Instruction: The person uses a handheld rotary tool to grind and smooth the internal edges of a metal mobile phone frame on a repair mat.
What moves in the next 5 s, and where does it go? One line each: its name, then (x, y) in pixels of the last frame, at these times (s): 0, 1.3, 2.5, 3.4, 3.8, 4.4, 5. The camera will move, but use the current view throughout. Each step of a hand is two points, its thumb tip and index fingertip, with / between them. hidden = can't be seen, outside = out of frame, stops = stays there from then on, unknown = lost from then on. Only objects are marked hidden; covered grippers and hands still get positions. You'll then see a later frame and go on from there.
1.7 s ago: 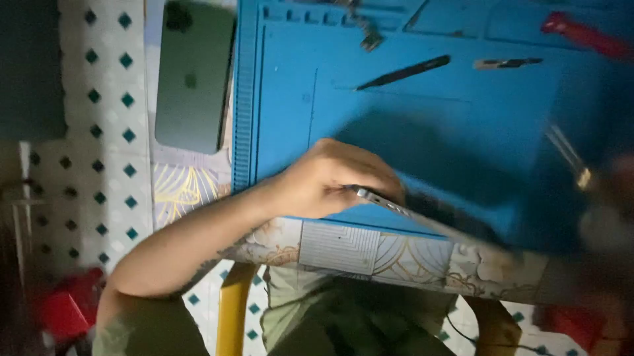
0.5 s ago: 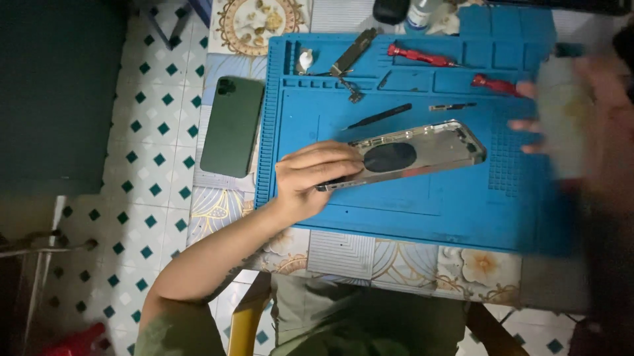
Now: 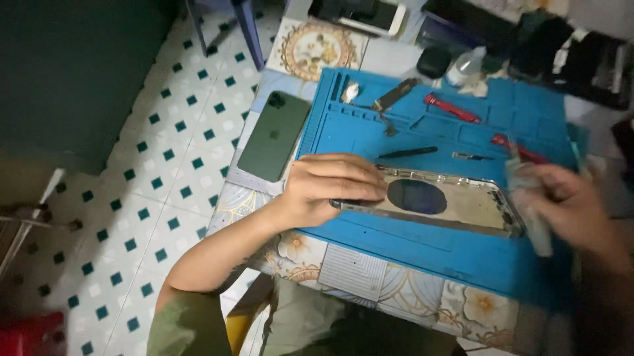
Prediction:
metal phone frame with patterned back: (428, 201) (329, 94) (389, 62) (526, 166) (506, 279) (435, 303) (449, 311)
gray handheld rotary tool: (529, 203) (520, 216) (523, 224) stops
dark blue phone housing: hidden (471, 4) outside hidden (547, 239) (444, 261) (446, 274)
left hand: (372, 200)/(383, 197) (210, 96)/(240, 111) (228, 80)/(307, 91) (425, 151)/(436, 140) (394, 253)/(380, 228) (350, 276)/(366, 259) (384, 303)/(374, 256)
right hand: (519, 196)/(516, 176) (501, 221)/(530, 205) (491, 56)/(521, 12) outside outside/(564, 233) (538, 290)/(488, 259) (505, 314)/(495, 281)

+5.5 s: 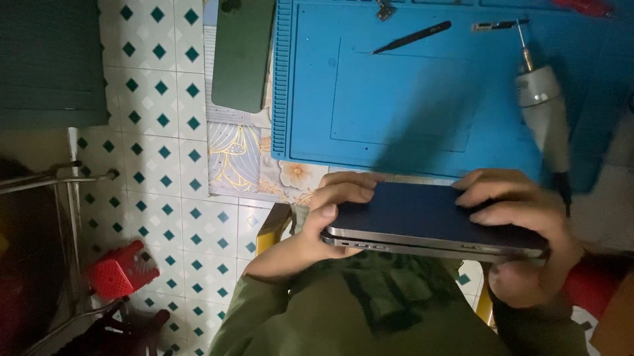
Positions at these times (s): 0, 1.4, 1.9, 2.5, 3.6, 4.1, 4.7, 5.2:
metal phone frame with patterned back: (434, 250) (447, 257) (459, 256) (450, 259) (441, 253) (433, 193) (397, 144) (402, 135)
dark blue phone housing: (431, 214) (445, 221) (447, 220) (441, 221) (441, 219) (433, 169) (395, 136) (398, 127)
left hand: (365, 245)/(335, 207) (374, 253)/(365, 221) (379, 259)/(378, 233) (375, 259)/(370, 229) (376, 248)/(361, 217) (381, 215)/(364, 194) (368, 161)/(348, 154) (374, 155)/(357, 148)
right hand: (513, 263)/(484, 213) (482, 255)/(475, 225) (501, 267)/(491, 223) (475, 252)/(479, 226) (462, 256)/(481, 226) (534, 212)/(595, 143) outside unknown

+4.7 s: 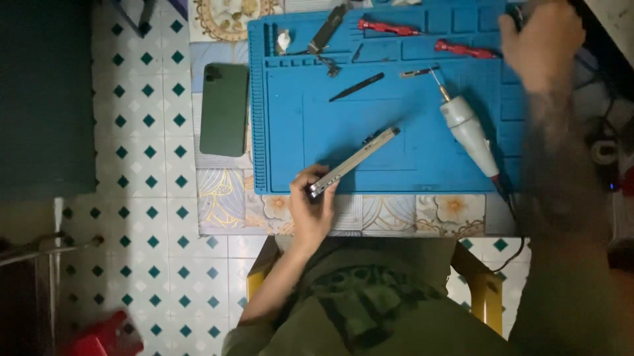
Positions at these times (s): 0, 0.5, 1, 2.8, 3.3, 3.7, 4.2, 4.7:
metal phone frame with patterned back: (355, 164) (359, 157) (361, 158) (360, 157) (361, 158) (360, 159) (372, 158) (368, 160)
dark blue phone housing: (353, 158) (354, 151) (357, 152) (355, 153) (357, 153) (355, 154) (364, 148) (359, 150)
green and white toothbrush: (519, 18) hidden hidden hidden hidden hidden (359, 186) (381, 155)
left hand: (334, 181)/(317, 177) (339, 176)/(324, 172) (337, 180)/(326, 169) (342, 179)/(327, 174) (343, 180)/(330, 172) (342, 182)/(332, 165) (347, 185)/(347, 167) (342, 184)/(343, 163)

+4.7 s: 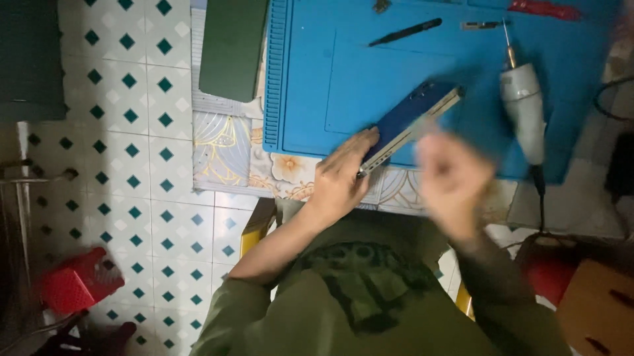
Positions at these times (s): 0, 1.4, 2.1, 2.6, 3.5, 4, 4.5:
dark blue phone housing: (402, 120) (402, 111) (423, 118) (429, 119) (424, 117) (422, 119) (421, 127)
green and white toothbrush: (428, 131) (456, 100) hidden hidden (457, 150) (589, 34) hidden
left hand: (372, 157)/(381, 134) (377, 153)/(378, 130) (380, 153)/(386, 132) (380, 156)/(383, 135) (383, 148)/(386, 129) (384, 151)/(381, 131) (382, 162)/(383, 130)
right hand: (408, 155)/(401, 159) (415, 140)/(411, 145) (433, 136)/(429, 140) (403, 169)/(397, 163) (481, 113)/(477, 89) (601, 36)/(603, 14) (430, 113)/(450, 63)

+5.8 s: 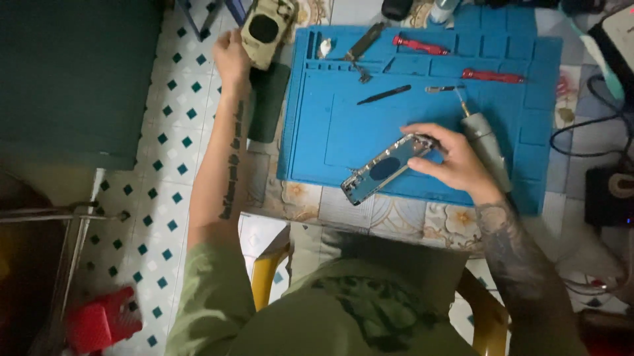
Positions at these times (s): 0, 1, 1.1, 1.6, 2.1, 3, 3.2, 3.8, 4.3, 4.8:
dark blue phone housing: (266, 30) (279, 22) stops
left hand: (239, 34)/(243, 45) outside outside outside unknown

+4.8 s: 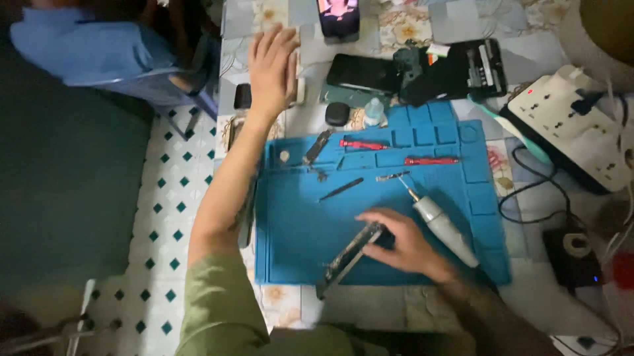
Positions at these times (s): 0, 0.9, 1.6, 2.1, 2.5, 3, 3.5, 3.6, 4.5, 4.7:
metal phone frame with patterned back: (351, 259) (353, 241) (346, 242) (346, 242) (346, 242) (346, 242) (347, 244) (345, 232) (374, 237) (380, 240)
gray handheld rotary tool: (445, 229) (445, 229) (445, 231) (452, 229) (410, 268) (439, 312) (563, 159) (536, 159) (447, 312) (450, 313)
left hand: (295, 58)/(301, 43) (315, 315)/(286, 308) outside (298, 281)/(311, 253) (419, 302)/(411, 264) (442, 337)/(439, 317) (329, 282)/(307, 233) (333, 274)/(305, 231) (343, 261)/(336, 266) (345, 263)/(338, 267)
right hand: (363, 248)/(357, 219) (362, 238)/(361, 219) (436, 243)/(465, 226) (443, 249)/(458, 230) (413, 286)/(430, 277) (411, 326)/(452, 299) (558, 179)/(562, 174) (508, 195)/(516, 178) (435, 336)/(424, 307) (446, 333)/(428, 289)

